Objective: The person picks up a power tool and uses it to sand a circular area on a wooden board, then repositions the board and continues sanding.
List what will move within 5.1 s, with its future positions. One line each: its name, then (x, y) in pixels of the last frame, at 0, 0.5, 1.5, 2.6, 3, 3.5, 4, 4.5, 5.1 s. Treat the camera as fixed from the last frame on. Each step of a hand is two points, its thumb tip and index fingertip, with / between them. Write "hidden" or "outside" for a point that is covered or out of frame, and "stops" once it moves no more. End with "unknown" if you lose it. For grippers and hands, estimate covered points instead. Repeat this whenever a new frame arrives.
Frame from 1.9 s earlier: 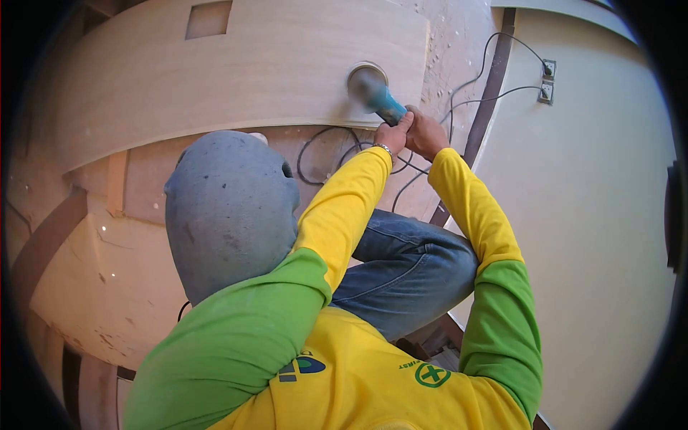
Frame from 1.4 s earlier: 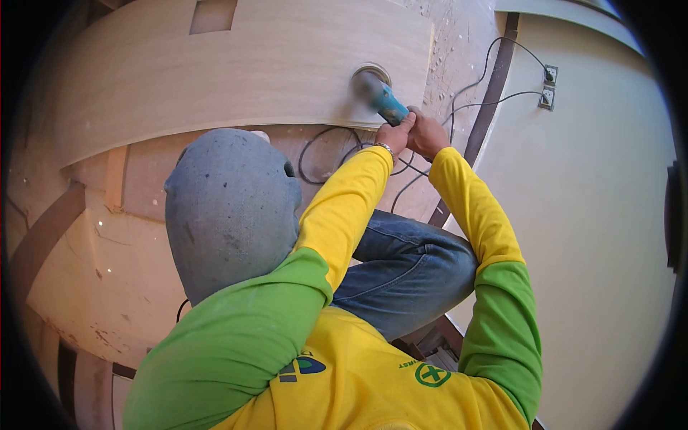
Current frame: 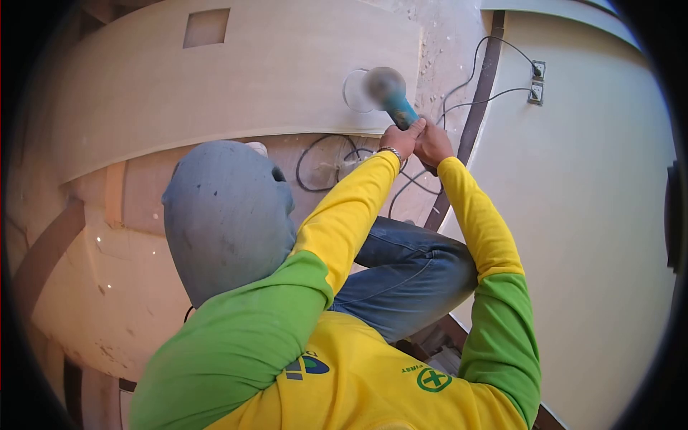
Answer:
teal angle grinder: (398, 105) (390, 99) (379, 97) (374, 94) (371, 95) (384, 104) (386, 108) (389, 114) (390, 115)
left hand: (422, 117)/(401, 129) (408, 110)/(381, 122) (395, 105)/(368, 116) (390, 101)/(367, 112) (387, 103)/(369, 118) (402, 115)/(388, 127) (410, 114)/(398, 127) (413, 118)/(402, 132) (413, 117)/(408, 130)
right hand: (405, 127)/(416, 119) (385, 115)/(390, 119) (371, 109)/(374, 115) (364, 109)/(378, 112) (364, 112)/(382, 112) (386, 126)/(401, 121) (397, 131)/(407, 116) (401, 136)/(410, 122) (403, 135)/(410, 120)

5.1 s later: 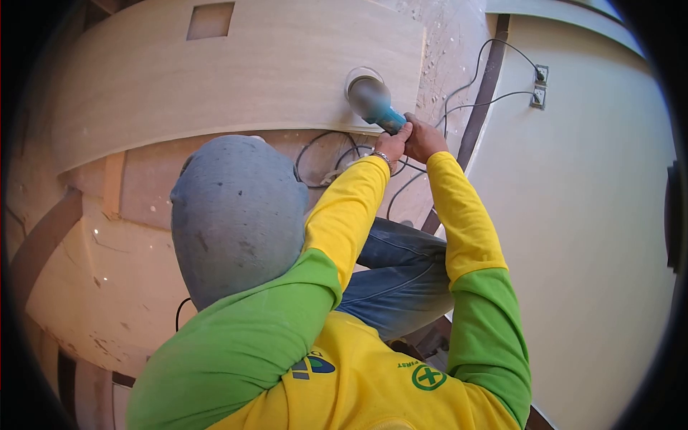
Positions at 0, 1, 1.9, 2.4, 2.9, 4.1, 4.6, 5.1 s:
teal angle grinder: (386, 115) (386, 113) (408, 108) (492, 154) (522, 197) (549, 250) (547, 246) (542, 229)
left hand: (409, 118)/(404, 131) (409, 114)/(398, 126) (429, 122)/(405, 128) (495, 185)/(465, 154) (405, 241)/(387, 180) (468, 304)/(474, 259) (474, 297)/(458, 254) (440, 258)/(434, 212)
right hand: (398, 135)/(407, 120) (402, 126)/(406, 114) (412, 127)/(422, 123) (471, 164)/(482, 163) (494, 202)/(497, 187) (534, 238)/(523, 202) (526, 230)/(513, 184) (506, 235)/(504, 199)

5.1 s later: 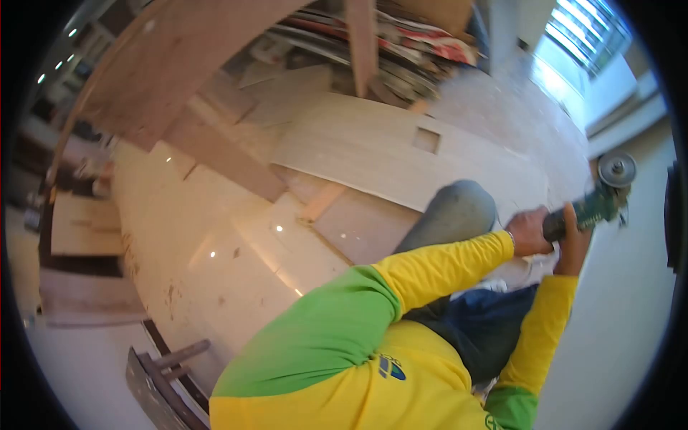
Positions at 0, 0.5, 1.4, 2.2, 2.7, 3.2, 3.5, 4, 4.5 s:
teal angle grinder: (591, 209) (616, 215) (513, 308) (504, 315) (532, 304) hidden hidden hidden hidden
left hand: (550, 247)/(544, 221) (567, 248)/(567, 198) (485, 137)/(480, 124) (478, 134)/(472, 120) (459, 130)/(452, 117) (462, 131)/(457, 117) (421, 131)/(422, 128) (370, 251)/(369, 252) (360, 220)/(360, 220)
right hand: (571, 204)/(572, 203) (602, 211)/(599, 211) (507, 313)/(501, 313) (498, 318)/(499, 321) (509, 303)/(511, 302) (522, 281)/(519, 283) (525, 289)/(521, 293) (531, 311)/(525, 317) (531, 320)/(525, 325)

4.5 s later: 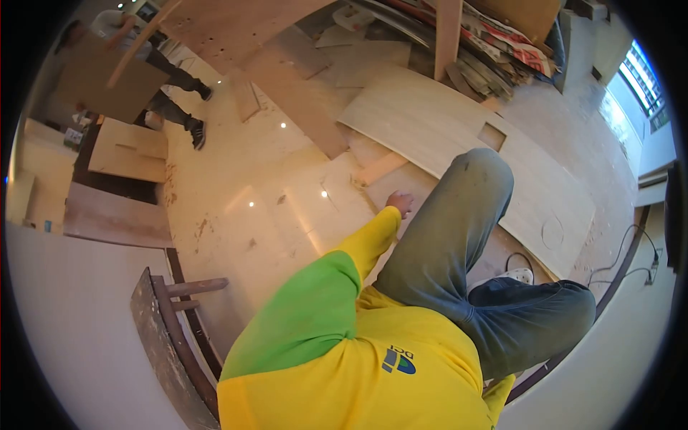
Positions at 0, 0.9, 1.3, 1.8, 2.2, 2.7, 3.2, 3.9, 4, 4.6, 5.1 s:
long wooden board with square cutout: (473, 145) (472, 173) (469, 176) (470, 180) (474, 180) (478, 180) (480, 183) (493, 190) (493, 189) (488, 181) (488, 187)
small plywood piece: (547, 276) (547, 276) (547, 276) (547, 276) (547, 276) (547, 276) (547, 276) (530, 249) (529, 251) (539, 251) (539, 251)
left hand: (412, 194)/(412, 194) (423, 161)/(422, 170) (425, 157)/(425, 162) (430, 163)/(431, 168) (434, 168)/(436, 174) (445, 172)/(446, 178) (455, 183)/(459, 189) (456, 196)/(459, 205) (456, 198)/(459, 207) (454, 164)/(447, 154) (462, 124)/(454, 108)
right hand: (541, 346)/(534, 350) (541, 243)/(537, 250) (522, 237)/(512, 243) (530, 237)/(521, 240) (522, 223)/(511, 229) (531, 224)/(521, 230) (542, 233)/(539, 246) (540, 258)/(534, 264) (536, 262)/(533, 268) (642, 288)/(640, 288) (594, 339)/(591, 341)

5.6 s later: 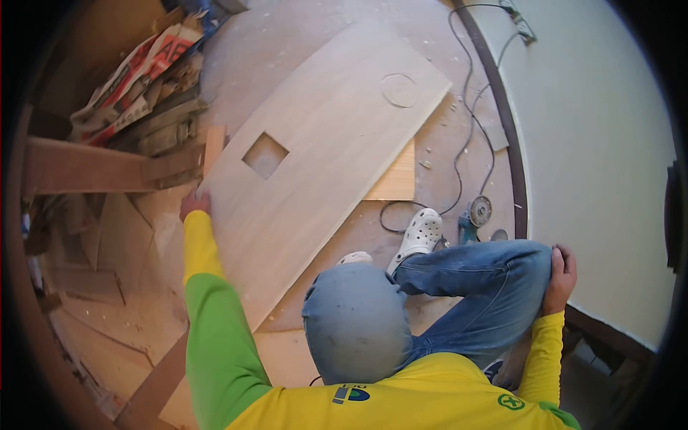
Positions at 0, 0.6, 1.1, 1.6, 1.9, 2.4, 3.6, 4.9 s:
teal angle grinder: (470, 225) (470, 225) (470, 225) (470, 225) (470, 225) (470, 225) hidden (482, 232)
long wooden board with square cutout: (301, 174) (310, 184) (298, 184) (323, 196) stops
left hand: (207, 188)/(194, 186) (215, 209)/(203, 211) (242, 240)/(222, 236) (281, 343)/(295, 319) (303, 373)/(264, 349) (318, 310)/(268, 286) (323, 306)/(289, 283) (295, 286)/(270, 269)
right hand: (559, 249)/(557, 243) (556, 249)/(556, 241) (549, 249)/(548, 238) (508, 273)/(502, 261) (519, 275)/(513, 262) (548, 302)/(542, 284) (569, 277)/(561, 267) (472, 250)/(481, 245)

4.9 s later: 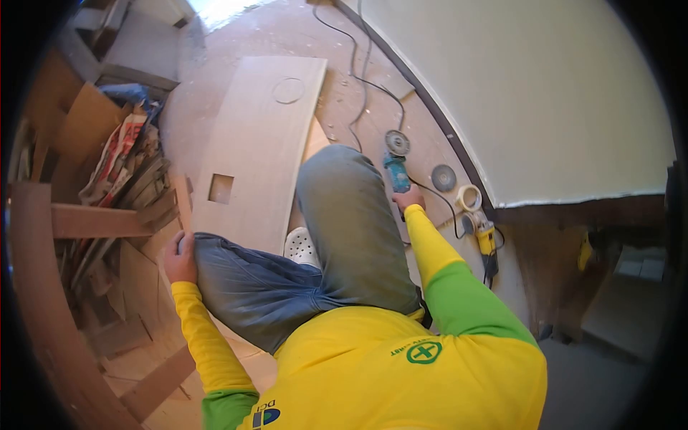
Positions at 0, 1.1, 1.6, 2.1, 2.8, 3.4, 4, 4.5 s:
teal angle grinder: (397, 172) (199, 188) (260, 124) (324, 107) (322, 107) (314, 107) (317, 110) (312, 117)
long wooden board with square cutout: (258, 167) (258, 167) (258, 167) (258, 167) (258, 167) (258, 167) (258, 167) (256, 197)
left hand: (187, 232)/(180, 229) (210, 182)/(216, 173) (267, 181)/(251, 148) (313, 174)/(299, 146) (316, 161)/(299, 136) (313, 162)/(295, 139) (312, 166)/(297, 140) (217, 229)/(192, 220)
right hand: (394, 192)/(409, 187) (245, 202)/(222, 173) (258, 165)/(264, 141) (304, 130)/(301, 135) (307, 120)/(306, 124) (298, 122)/(298, 127) (300, 129)/(301, 131) (291, 139)/(298, 136)

